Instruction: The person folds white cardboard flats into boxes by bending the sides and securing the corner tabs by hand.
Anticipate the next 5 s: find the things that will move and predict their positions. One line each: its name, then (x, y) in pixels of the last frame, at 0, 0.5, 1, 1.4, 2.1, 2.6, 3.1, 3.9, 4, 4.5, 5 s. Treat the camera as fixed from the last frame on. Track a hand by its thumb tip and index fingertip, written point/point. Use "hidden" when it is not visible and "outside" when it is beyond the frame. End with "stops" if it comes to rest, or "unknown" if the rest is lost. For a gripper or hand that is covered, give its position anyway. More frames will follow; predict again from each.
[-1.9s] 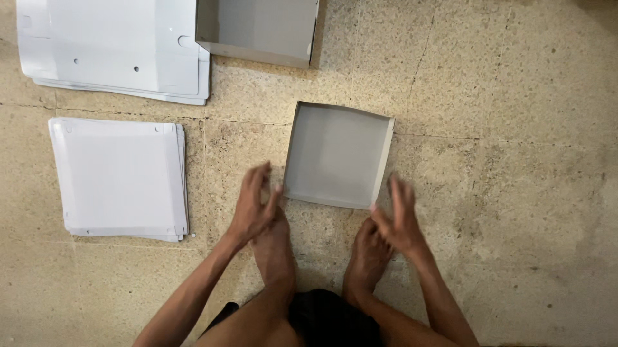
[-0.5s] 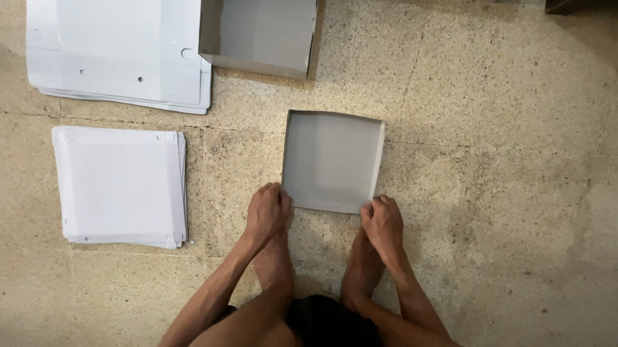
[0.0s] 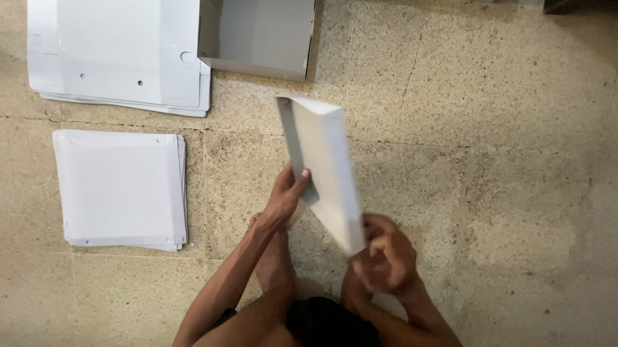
shallow white box lid: (323, 172) (334, 171) (376, 151) (392, 155) (331, 130) (337, 127) (339, 131) (330, 130) stops
deep cardboard box base: (257, 36) (257, 36) (257, 36) (315, 115) hidden hidden hidden hidden hidden hidden hidden
left hand: (307, 172)/(311, 158) (336, 172)/(346, 158) (287, 82)/(292, 68) (346, 179)/(356, 170) (283, 144)/(273, 132) (295, 143)/(281, 126) (311, 152)/(281, 121) (312, 161)/(271, 132) (311, 161)/(270, 132) (313, 161)/(271, 133) (308, 104)/(275, 72)
right hand: (354, 245)/(372, 255) (382, 190)/(370, 179) (427, 169)/(414, 146) (440, 166)/(435, 143) (370, 133)/(385, 111) (380, 132)/(395, 112) (386, 140)/(394, 121) (361, 181)/(366, 181) (361, 178)/(364, 183) (363, 180)/(366, 178) (384, 96)/(392, 87)

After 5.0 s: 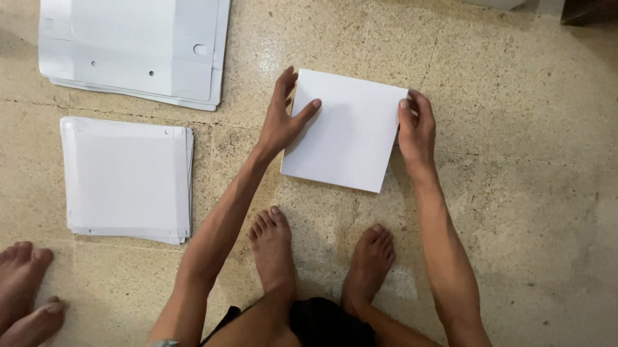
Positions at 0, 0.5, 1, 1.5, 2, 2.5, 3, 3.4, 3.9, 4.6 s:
shallow white box lid: (344, 130) (342, 129) (341, 132) (343, 132) (340, 139) (310, 165) (297, 4) outside outside outside
white and grey cardboard flat with holes: (127, 42) (127, 42) (127, 42) (127, 42) (127, 42) (127, 42) (127, 42) (127, 42) (127, 42) (97, 26)
left hand: (323, 103)/(291, 69) (322, 96)/(298, 64) (310, 109)/(280, 78) (303, 139)/(287, 106) (299, 142)/(284, 112) (273, 159)/(262, 139) (248, 15)/(234, 5) outside (195, 74)/(153, 45) (183, 57)/(190, 49)
right hand: (402, 99)/(409, 91) (396, 91)/(395, 91) (397, 120)/(408, 112) (385, 152)/(387, 134) (384, 156)/(386, 139) (360, 174)/(360, 158) (373, 43)/(370, 32) (367, 13)/(365, 4) (389, 146)/(393, 128) (354, 194)/(363, 173)

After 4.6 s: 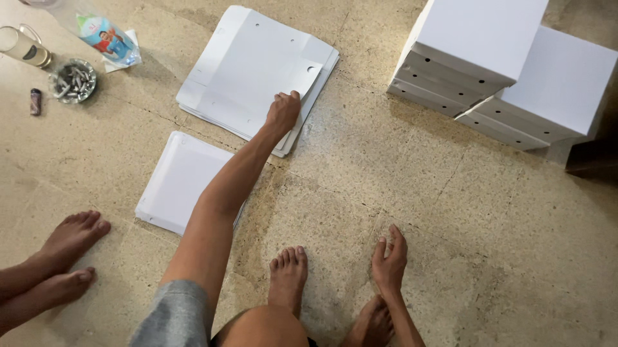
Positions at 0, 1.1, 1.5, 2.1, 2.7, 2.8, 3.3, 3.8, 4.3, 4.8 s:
white and grey cardboard flat with holes: (253, 77) (228, 64) (223, 54) (219, 50) outside outside (376, 150) (379, 199) (377, 198) (368, 194)
left hand: (283, 108)/(290, 104) (245, 105)/(245, 69) (248, 112)/(232, 77) (230, 89)/(229, 82) outside outside (309, 146)/(310, 137) (325, 172)/(314, 166) (399, 186)/(410, 168) (441, 171)/(445, 171)
right hand: (383, 239)/(393, 226) (383, 240)/(390, 224) (382, 238)/(389, 222) (381, 237)/(388, 221) (383, 237)/(390, 222) (384, 237)/(391, 222) (451, 214)/(446, 202) (438, 216)/(446, 215) (437, 208)/(447, 205) (431, 203)/(438, 197)

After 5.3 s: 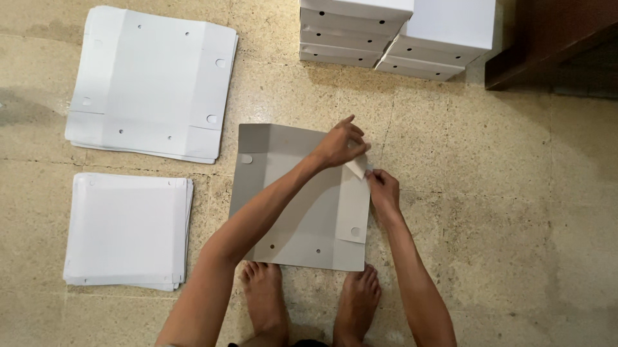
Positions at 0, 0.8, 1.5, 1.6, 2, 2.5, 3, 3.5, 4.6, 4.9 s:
white and grey cardboard flat with holes: (299, 196) (292, 201) (292, 202) (291, 202) (290, 203) (287, 202) (291, 199) (294, 198) stops
left hand: (370, 148)/(366, 148) (340, 171)/(340, 170) (345, 179)/(346, 176) (345, 178)/(345, 174) (344, 178)/(344, 176) (349, 182)/(349, 176) (348, 176)/(345, 161) (332, 230)/(325, 208) (343, 245)/(345, 225) (352, 234)/(346, 225)
right hand: (367, 172)/(364, 175) (364, 174)/(361, 177) (352, 169)/(353, 179) (351, 168)/(352, 178) (347, 168)/(346, 174) (349, 170)/(345, 172) (353, 163)/(345, 161) (364, 235)/(366, 233) (341, 222)/(344, 222) (349, 210)/(351, 209)

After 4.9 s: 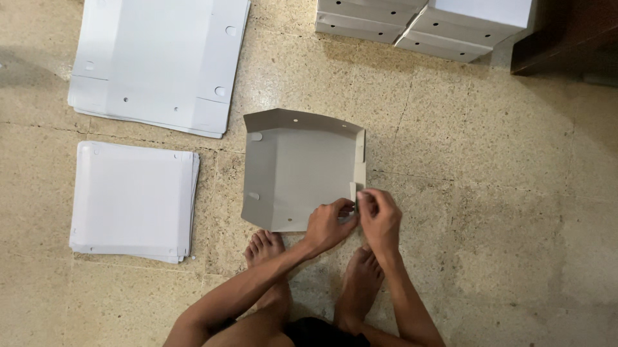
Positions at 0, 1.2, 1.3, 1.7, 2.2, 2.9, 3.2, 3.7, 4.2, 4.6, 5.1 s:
white and grey cardboard flat with holes: (305, 173) (295, 171) (294, 171) (293, 171) (293, 169) (293, 168) (293, 167) (291, 166) (292, 167) (303, 156) (322, 155)
left hand: (361, 218)/(355, 208) (352, 204)/(346, 195) (352, 205)/(346, 195) (349, 202)/(346, 197) (347, 197)/(346, 193) (344, 197)/(343, 196) (344, 197)/(344, 196) (340, 199)/(344, 192) (342, 198)/(344, 191) (349, 200)/(347, 186) (315, 212)/(327, 214)
right hand: (361, 193)/(362, 192) (356, 197)/(353, 204) (354, 198)/(352, 204) (354, 197)/(352, 203) (350, 199)/(351, 203) (351, 199)/(351, 205) (347, 199)/(349, 205) (347, 198)/(346, 203) (343, 199)/(349, 205) (339, 215)/(338, 230) (377, 200)/(375, 207)

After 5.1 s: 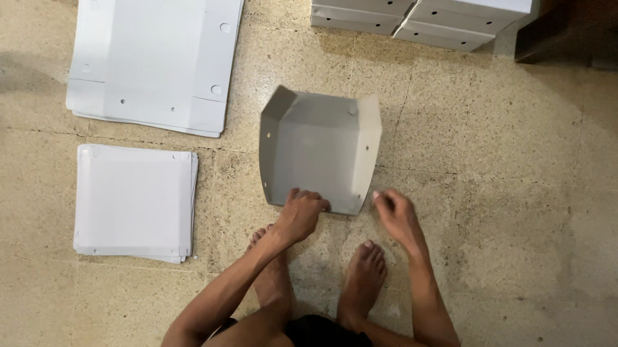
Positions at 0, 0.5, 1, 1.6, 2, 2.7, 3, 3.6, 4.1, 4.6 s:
white and grey cardboard flat with holes: (320, 152) (335, 148) (334, 140) (333, 140) (333, 140) (328, 140) (328, 138) (323, 138) (319, 141) (313, 142)
left hand: (314, 210)/(327, 212) (295, 188)/(303, 189) (361, 201)/(357, 183) (359, 177)/(351, 177) (360, 177)/(353, 179) (361, 178)/(350, 182) (360, 177)/(351, 181) (356, 179)/(352, 179) (351, 177)/(350, 178) (346, 181)/(348, 179)
right hand: (376, 196)/(374, 204) (382, 177)/(382, 162) (366, 193)/(356, 189) (377, 190)/(386, 180) (384, 160)/(407, 146) (361, 116)/(364, 105) (395, 119)/(392, 115) (366, 181)/(362, 181) (355, 185)/(358, 181) (346, 187)/(352, 180)

